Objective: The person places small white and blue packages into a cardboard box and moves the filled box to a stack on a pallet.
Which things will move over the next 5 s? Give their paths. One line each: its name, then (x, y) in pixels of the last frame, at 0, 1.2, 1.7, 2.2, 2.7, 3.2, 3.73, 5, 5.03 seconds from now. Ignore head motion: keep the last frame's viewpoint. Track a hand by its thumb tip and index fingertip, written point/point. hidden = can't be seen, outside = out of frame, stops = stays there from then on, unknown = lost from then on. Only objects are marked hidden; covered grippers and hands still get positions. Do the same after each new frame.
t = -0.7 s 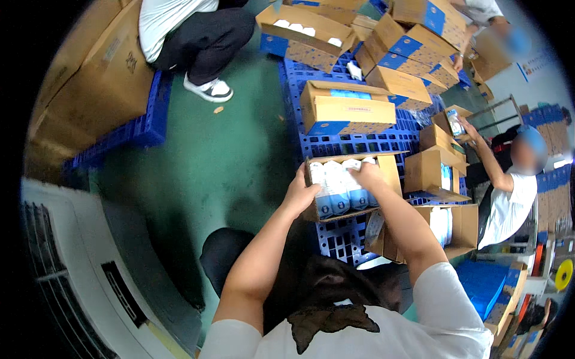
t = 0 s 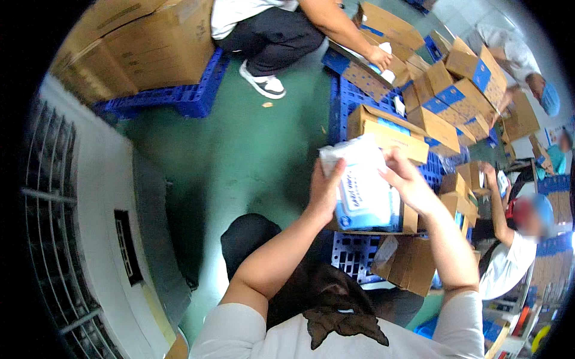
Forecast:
open cardboard box: (377, 214) (377, 214) (376, 210) (378, 209) (377, 208) (380, 207) (363, 210) (377, 210) (377, 211)
white and blue package: (361, 184) (405, 180) (382, 212) (374, 209) stops
white and blue package: (391, 207) (391, 207) (391, 207) (391, 207) (390, 208) (405, 208) (306, 154) (408, 220) (410, 219)
left hand: (336, 162)/(334, 156) (348, 185)/(332, 169) (344, 205)/(338, 179) (346, 207)/(341, 179) (344, 205)/(339, 178) (349, 206)/(341, 180) (291, 147)/(287, 140) (347, 205)/(343, 169) (346, 205)/(342, 169)
right hand: (375, 170)/(374, 159) (411, 201)/(404, 163) (380, 200)/(395, 192) (366, 221)/(384, 196) (379, 218)/(382, 222) (403, 206)/(408, 207) (294, 141)/(312, 133) (400, 212)/(400, 215) (400, 211)/(400, 215)

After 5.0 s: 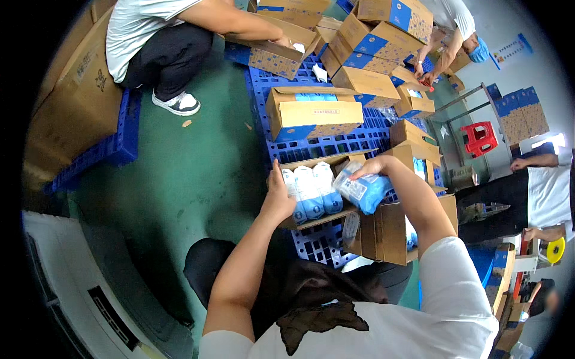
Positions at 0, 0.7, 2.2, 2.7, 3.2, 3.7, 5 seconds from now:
open cardboard box: (323, 190) (324, 187) (332, 188) (298, 203) (298, 203) (327, 187) (319, 177)
white and blue package: (327, 188) (327, 188) (327, 188) (327, 188) (327, 188) (327, 188) (315, 182)
white and blue package: (363, 187) (385, 172) (345, 182) (345, 182) (345, 182) (345, 182) (333, 174)
white and blue package: (344, 170) (344, 170) (371, 168) (207, 178) (220, 168) (376, 172) (354, 167)
left hand: (290, 195)/(273, 161) (285, 195)/(272, 160) (300, 193)/(272, 162) (186, 180)/(208, 162) (200, 166)/(216, 153) (293, 193)/(274, 171) (255, 182)/(277, 180)
right hand: (349, 182)/(353, 184) (374, 171)/(383, 156) (370, 162)/(376, 161) (196, 180)/(224, 152) (219, 166)/(240, 138) (358, 168)/(372, 156) (368, 168)/(370, 169)

